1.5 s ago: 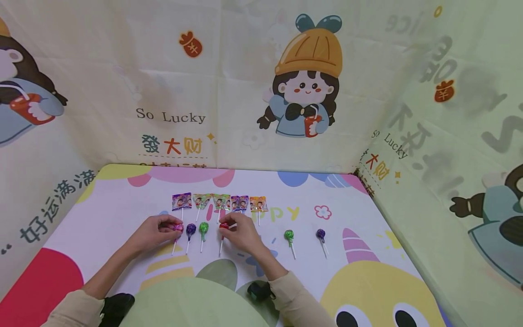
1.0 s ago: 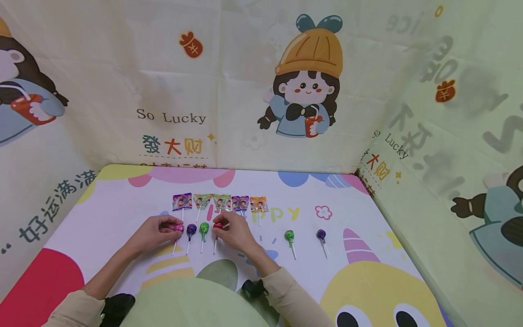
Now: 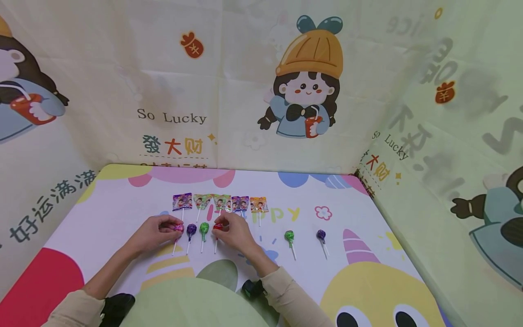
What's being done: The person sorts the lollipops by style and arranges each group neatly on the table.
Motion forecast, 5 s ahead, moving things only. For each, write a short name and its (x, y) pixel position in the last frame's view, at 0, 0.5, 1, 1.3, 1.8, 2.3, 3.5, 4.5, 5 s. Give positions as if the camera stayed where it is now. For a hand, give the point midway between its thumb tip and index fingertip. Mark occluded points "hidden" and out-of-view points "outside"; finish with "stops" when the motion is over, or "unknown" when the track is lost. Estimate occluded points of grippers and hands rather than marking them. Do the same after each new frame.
right hand: (212, 230) (215, 231) (225, 232) (231, 233) (239, 234) (248, 233) (272, 228) (288, 228) (287, 235)

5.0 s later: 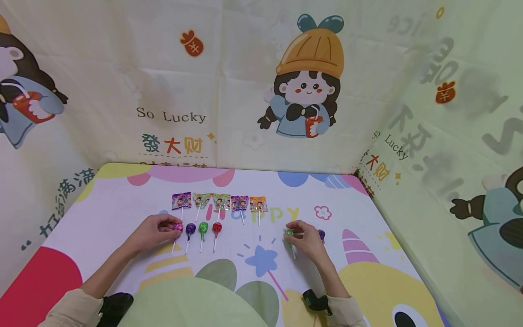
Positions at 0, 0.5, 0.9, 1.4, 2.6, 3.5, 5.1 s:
green round lollipop: (288, 235) (289, 235) (288, 234) (284, 232) (265, 226) (248, 225) (230, 228)
right hand: (286, 235) (285, 236) (285, 234) (280, 232) (260, 227) (243, 226) (223, 229)

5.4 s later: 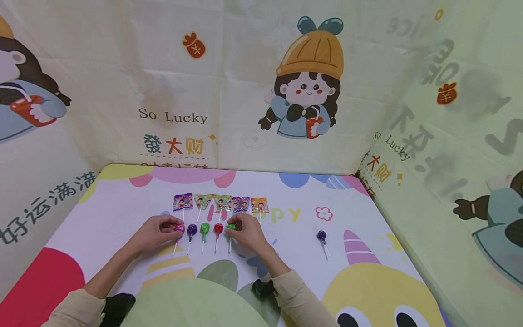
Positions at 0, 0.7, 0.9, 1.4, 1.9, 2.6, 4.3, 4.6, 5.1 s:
right hand: (224, 230) (226, 229) (229, 228) (236, 231) (247, 231) (266, 230) (311, 228) (317, 230) (319, 235)

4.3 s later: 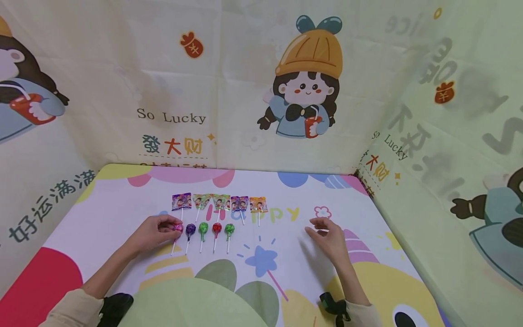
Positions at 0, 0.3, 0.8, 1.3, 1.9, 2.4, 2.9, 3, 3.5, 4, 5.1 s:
purple round lollipop: hidden hidden (321, 234) (320, 234) (316, 231) (307, 228) (297, 225) (294, 225) (283, 224) (270, 224) (245, 227)
right hand: (310, 228) (316, 229) (318, 235) (317, 236) (313, 234) (304, 230) (293, 228) (291, 228) (278, 226) (265, 226) (239, 228)

